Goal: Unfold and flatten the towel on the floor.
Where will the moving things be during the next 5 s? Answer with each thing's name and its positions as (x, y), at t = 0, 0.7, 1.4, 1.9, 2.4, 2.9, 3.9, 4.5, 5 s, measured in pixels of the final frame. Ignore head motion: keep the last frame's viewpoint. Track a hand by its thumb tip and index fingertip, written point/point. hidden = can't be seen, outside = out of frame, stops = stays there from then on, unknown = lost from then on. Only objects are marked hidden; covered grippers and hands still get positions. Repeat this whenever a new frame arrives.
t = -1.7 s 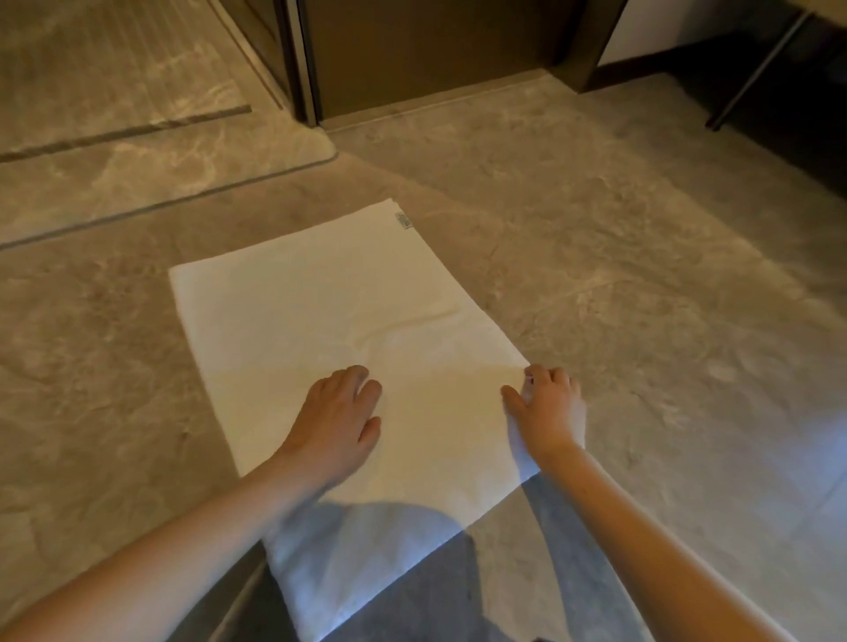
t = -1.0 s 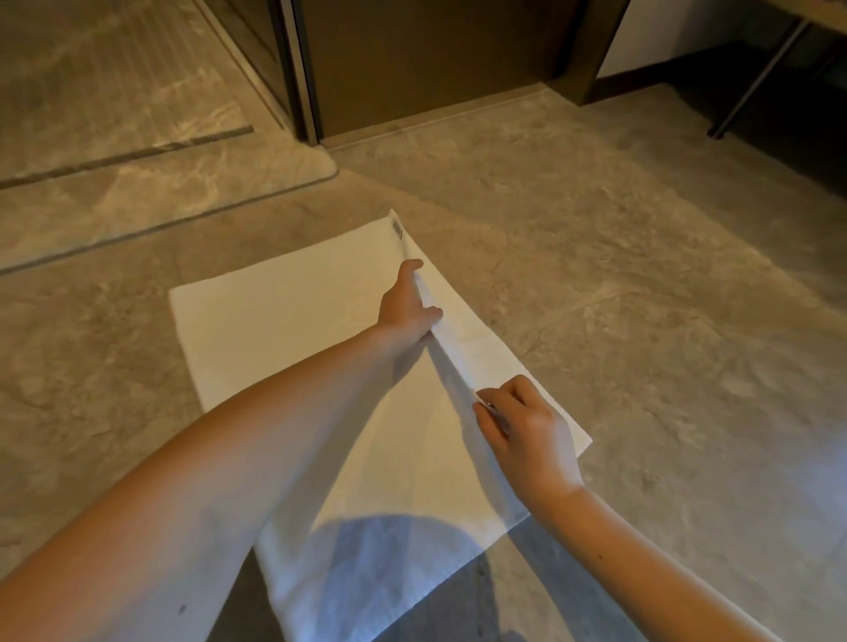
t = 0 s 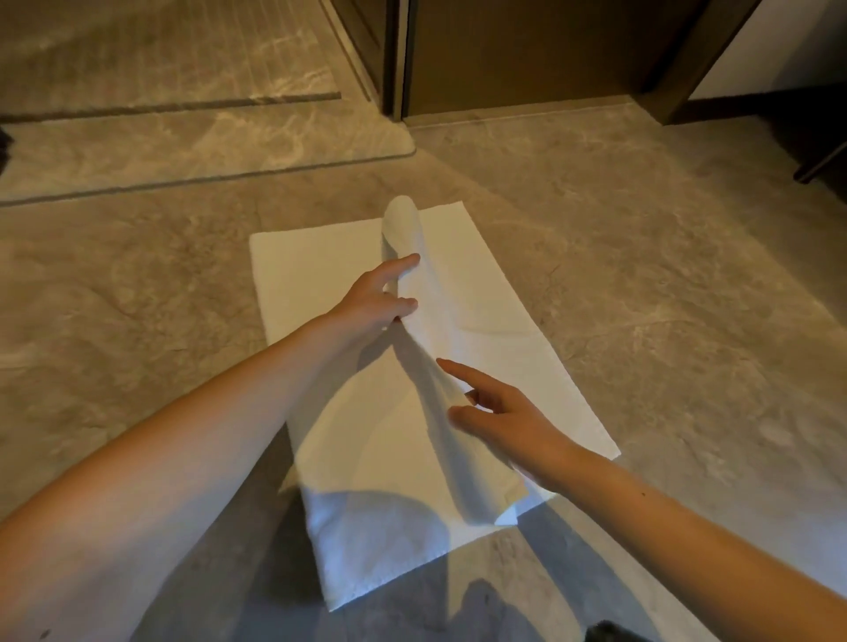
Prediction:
white towel: (430, 357) (353, 382) (191, 441) (219, 435) (218, 438) (268, 410) (264, 390) (276, 395) (284, 397)
left hand: (412, 301)/(418, 256) (193, 367)/(185, 295) outside outside outside (79, 554)/(58, 505) outside outside outside
right hand: (449, 407)/(436, 358) (218, 510)/(169, 459) outside outside outside (163, 453)/(145, 415) (174, 457)/(157, 413) (174, 457)/(160, 414) (167, 462)/(155, 413)

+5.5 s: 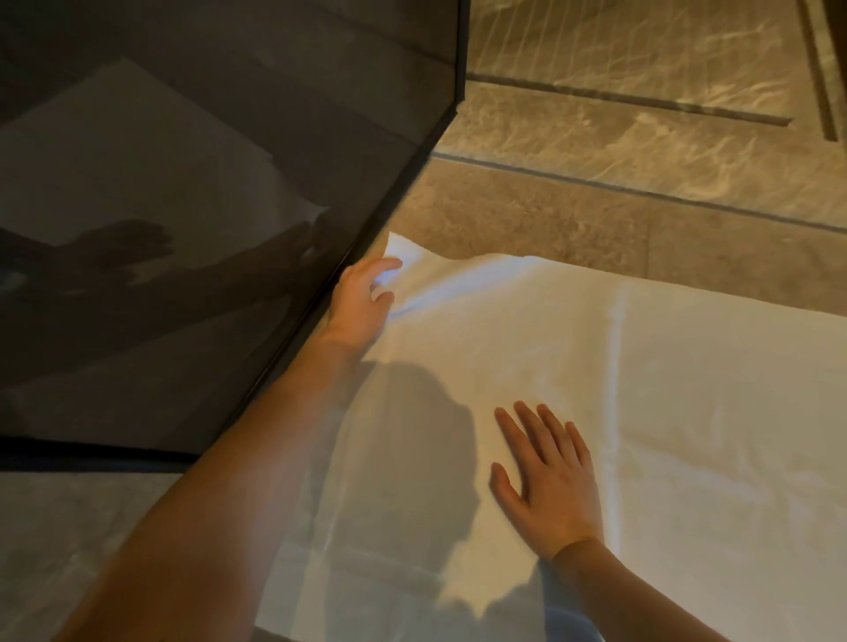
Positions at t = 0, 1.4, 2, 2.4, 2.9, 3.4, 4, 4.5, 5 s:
left hand: (380, 296)/(399, 266) (418, 285)/(416, 252) (402, 278)/(393, 240) (420, 275)/(410, 242) (462, 347)/(457, 300) (436, 434)/(429, 383) (439, 432)/(430, 379) (586, 381)/(584, 332) (766, 329)/(766, 282)
right hand: (499, 466)/(504, 414) (498, 468)/(503, 414) (501, 455)/(501, 417) (500, 463)/(501, 418) (497, 465)/(502, 412) (496, 463)/(503, 411) (497, 465)/(499, 412) (627, 389)/(631, 339) outside

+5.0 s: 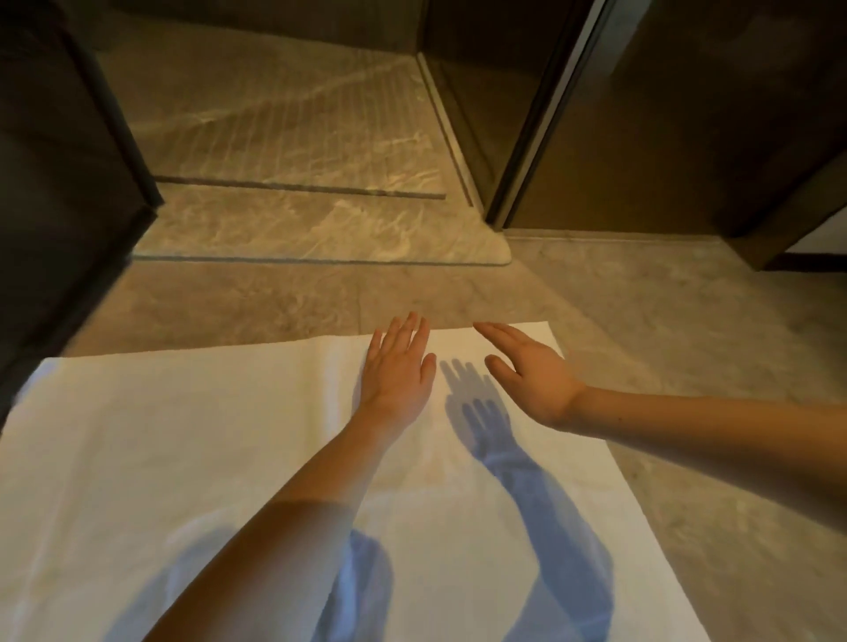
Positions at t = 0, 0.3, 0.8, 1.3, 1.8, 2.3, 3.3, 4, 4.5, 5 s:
left hand: (429, 350)/(423, 315) (461, 371)/(460, 337) (472, 357)/(468, 323) (462, 364)/(458, 330) (463, 364)/(456, 331) (460, 406)/(454, 369) (452, 421)/(444, 385) (490, 506)/(479, 461) (497, 505)/(482, 461) (528, 555)/(510, 503)
right hand: (487, 355)/(478, 320) (550, 361)/(545, 330) (484, 363)/(480, 334) (473, 365)/(469, 332) (540, 359)/(541, 330) (486, 387)/(478, 354) (582, 419)/(585, 388) (493, 496)/(488, 449) (594, 479)/(596, 438) (551, 529)/(546, 478)

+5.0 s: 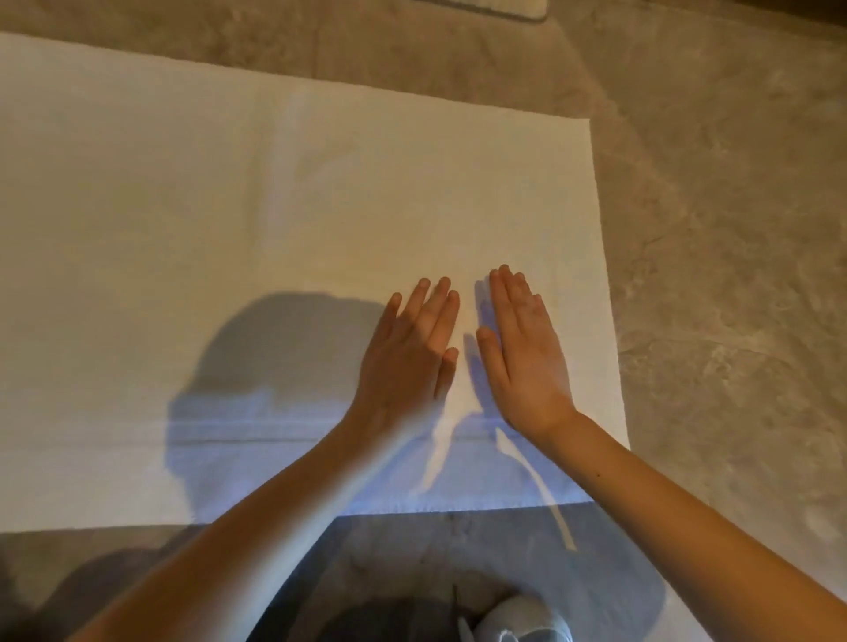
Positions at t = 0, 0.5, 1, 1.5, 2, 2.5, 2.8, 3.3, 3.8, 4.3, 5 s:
left hand: (449, 343)/(448, 296) (444, 373)/(435, 322) (449, 379)/(442, 325) (460, 424)/(451, 367) (444, 399)/(444, 349) (277, 86)/outside (323, 146)/(325, 94) (326, 157)/(329, 120) (324, 168)/(328, 128) (96, 117)/(84, 68) (284, 202)/(279, 157)
right hand: (482, 324)/(495, 275) (481, 352)/(488, 305) (556, 350)/(577, 307) (477, 404)/(485, 352) (532, 351)/(546, 299) outside (330, 132)/(336, 88) (346, 147)/(347, 105) (345, 149)/(348, 105) (341, 143)/(348, 104) (348, 147)/(348, 107)

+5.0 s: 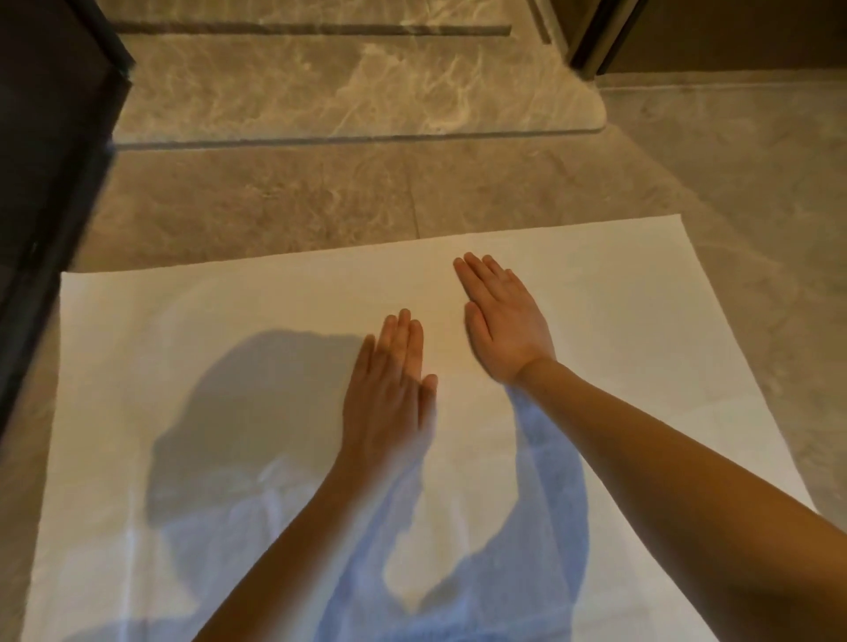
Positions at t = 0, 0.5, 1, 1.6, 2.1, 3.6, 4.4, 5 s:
left hand: (428, 374)/(410, 326) (352, 383)/(333, 336) (488, 431)/(484, 379) (331, 462)/(315, 406) (335, 462)/(320, 404) (387, 563)/(372, 497) outside/(446, 568) outside/(370, 588)
right hand: (472, 301)/(462, 262) (478, 308)/(473, 270) (504, 394)/(500, 348) (503, 396)/(500, 348) (501, 400)/(504, 352) (525, 494)/(524, 438) (527, 495)/(524, 438) (401, 632)/(391, 558)

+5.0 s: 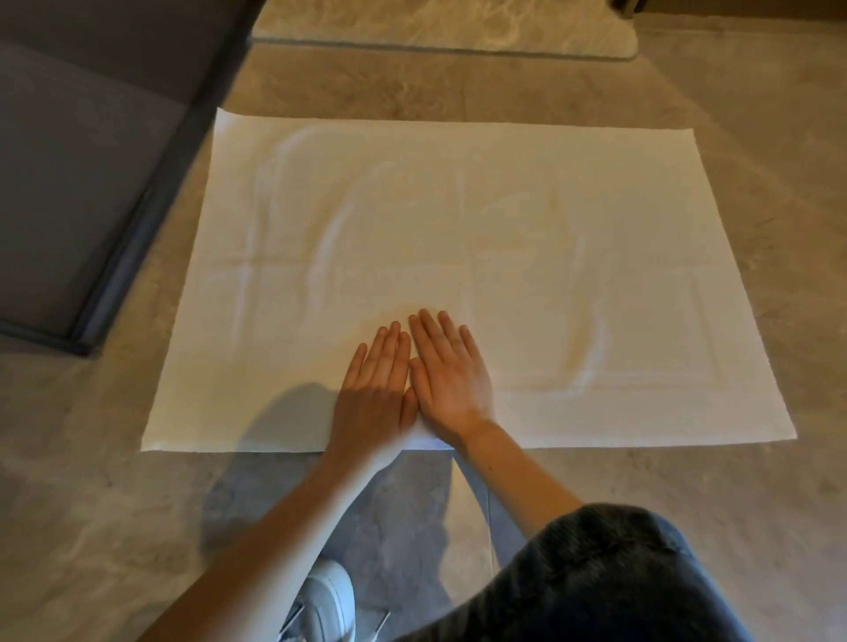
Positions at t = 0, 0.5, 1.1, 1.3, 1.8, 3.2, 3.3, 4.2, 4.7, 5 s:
left hand: (404, 382)/(398, 340) (294, 380)/(283, 341) (300, 349)/(288, 306) (366, 321)/(363, 277) (253, 312)/(244, 275) (244, 275)/(238, 238) (243, 274)/(237, 238) (331, 220)/(331, 189) (264, 197)/(237, 164) (365, 182)/(363, 151)
right hand: (416, 358)/(415, 320) (420, 358)/(420, 318) (392, 333)/(399, 295) (382, 299)/(390, 262) (378, 300)/(390, 263) (368, 278)/(377, 241) (360, 246)/(371, 208) (379, 235)/(392, 201) stops

